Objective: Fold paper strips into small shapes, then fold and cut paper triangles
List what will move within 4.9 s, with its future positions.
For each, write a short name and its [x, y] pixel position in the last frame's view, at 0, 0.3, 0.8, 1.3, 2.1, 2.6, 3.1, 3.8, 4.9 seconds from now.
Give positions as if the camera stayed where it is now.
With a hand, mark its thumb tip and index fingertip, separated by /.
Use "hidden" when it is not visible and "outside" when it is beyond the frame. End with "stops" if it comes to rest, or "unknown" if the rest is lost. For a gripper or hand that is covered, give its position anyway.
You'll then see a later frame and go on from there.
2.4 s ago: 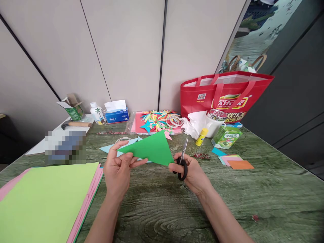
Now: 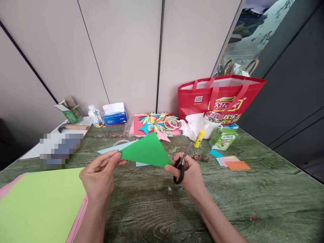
green folded paper triangle: [148, 150] [149, 151] [156, 160] [157, 163] [136, 150] [136, 141] [129, 140] [129, 141] [131, 142]
black-handled scissors: [182, 164] [181, 164] [183, 159] [182, 159] [178, 166] [178, 155] [171, 165] [170, 170] [170, 170]
left hand: [120, 154]/[115, 151] [120, 154]/[116, 151] [127, 157]/[124, 154] [130, 156]/[125, 150] [150, 159]/[149, 165] [147, 146]/[144, 153] [139, 142]/[136, 151] [140, 144]/[138, 153] [142, 146]/[140, 154]
right hand: [165, 168]/[175, 162] [166, 167]/[174, 161] [167, 164]/[174, 158] [165, 164]/[173, 157] [161, 170]/[169, 161] [163, 157]/[171, 152] [162, 172]/[159, 162] [161, 179]/[157, 170] [161, 180]/[157, 173]

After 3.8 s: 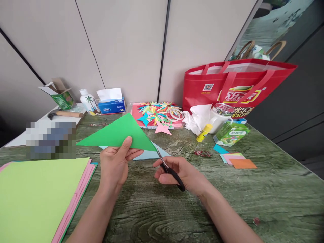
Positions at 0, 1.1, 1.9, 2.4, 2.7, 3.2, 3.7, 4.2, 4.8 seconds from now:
green folded paper triangle: [122, 134] [125, 135] [123, 134] [140, 140] [139, 140] [126, 135] [131, 137] stops
black-handled scissors: [169, 169] [170, 170] [169, 170] [179, 156] [180, 156] [180, 156] [170, 167] stops
left hand: [135, 139]/[132, 149] [138, 140]/[135, 150] [136, 140]/[133, 150] [153, 148]/[151, 157] [152, 148]/[147, 156] [135, 139]/[132, 148] [132, 144]/[132, 144] stops
right hand: [159, 180]/[155, 168] [158, 181]/[154, 171] [158, 181]/[157, 172] [163, 159]/[169, 152] [164, 159]/[171, 151] [165, 159]/[169, 151] [160, 181]/[156, 168] [159, 180]/[157, 168] [159, 180]/[158, 170]

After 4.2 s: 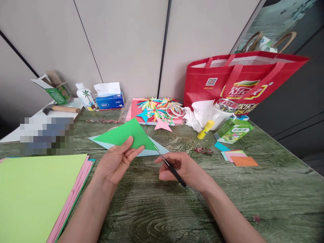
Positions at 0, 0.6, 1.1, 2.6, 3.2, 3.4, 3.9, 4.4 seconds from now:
green folded paper triangle: [129, 135] [129, 135] [129, 136] [136, 138] [135, 138] [135, 139] [139, 140] [139, 140]
left hand: [131, 141]/[131, 142] [131, 142]/[131, 142] [131, 141]/[131, 142] [142, 142]/[134, 152] [143, 142]/[136, 153] [143, 142]/[137, 152] [148, 145]/[143, 153] [148, 145]/[144, 153]
right hand: [159, 178]/[156, 166] [158, 179]/[157, 168] [158, 177]/[159, 169] [158, 183]/[158, 165] [158, 178]/[161, 169] [158, 175]/[161, 169] [157, 179]/[163, 165] [157, 177]/[165, 166]

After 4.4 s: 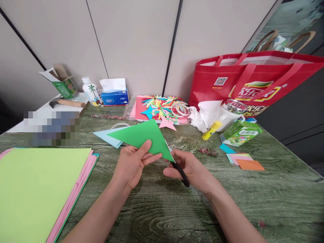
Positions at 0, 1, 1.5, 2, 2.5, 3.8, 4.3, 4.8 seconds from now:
green folded paper triangle: [145, 137] [148, 138] [147, 136] [147, 136] [152, 139] [158, 142] stops
black-handled scissors: [177, 166] [179, 164] [179, 166] [179, 165] [181, 167] [182, 164] [180, 161] [181, 160]
left hand: [155, 143]/[150, 151] [158, 144]/[153, 151] [159, 144]/[158, 151] [159, 144]/[158, 152] [164, 148]/[162, 159] [169, 151]/[168, 162] stops
right hand: [163, 176]/[170, 165] [167, 176]/[166, 166] [163, 171]/[160, 163] [162, 168]/[163, 165] [163, 168]/[158, 154] [165, 166]/[164, 155] [165, 163]/[166, 158] [167, 171]/[164, 157]

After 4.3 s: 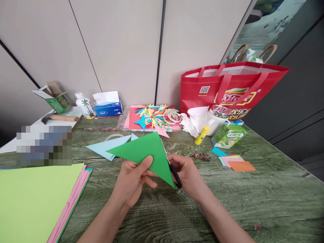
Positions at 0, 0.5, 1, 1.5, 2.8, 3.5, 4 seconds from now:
green folded paper triangle: [147, 152] [147, 153] [149, 153] [144, 150] [140, 149] [144, 151] [148, 155]
left hand: [158, 161]/[158, 169] [157, 160]/[157, 172] [158, 160]/[158, 172] [154, 157]/[154, 165] [146, 152]/[143, 155] [150, 154]/[148, 156] [153, 156]/[151, 155]
right hand: [158, 172]/[159, 168] [158, 181]/[156, 166] [159, 177]/[161, 169] [160, 174]/[160, 164] [162, 170]/[162, 163] [158, 181]/[157, 170] [157, 182]/[164, 169]

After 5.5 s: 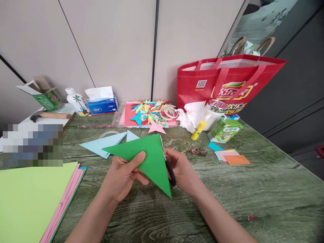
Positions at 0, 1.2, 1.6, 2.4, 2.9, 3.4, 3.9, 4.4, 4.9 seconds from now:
green folded paper triangle: [146, 157] [144, 157] [108, 140] [128, 145] [127, 141] [123, 142] [127, 143] [127, 142] [124, 144]
black-handled scissors: [168, 167] [178, 154] [171, 156] [174, 155] [174, 158] stops
left hand: [150, 157]/[149, 155] [149, 157]/[148, 161] [117, 139]/[110, 145] [134, 148]/[129, 148] [130, 143]/[123, 148] [127, 141]/[120, 148] [131, 144]/[126, 148] [132, 144]/[126, 146] [127, 143]/[122, 147]
right hand: [152, 173]/[157, 164] [164, 152]/[170, 155] [162, 155]/[164, 148] [161, 156]/[167, 150] [158, 160]/[168, 155] [160, 157]/[169, 153] [158, 157]/[166, 152] [159, 157]/[167, 152] [158, 157]/[167, 156]

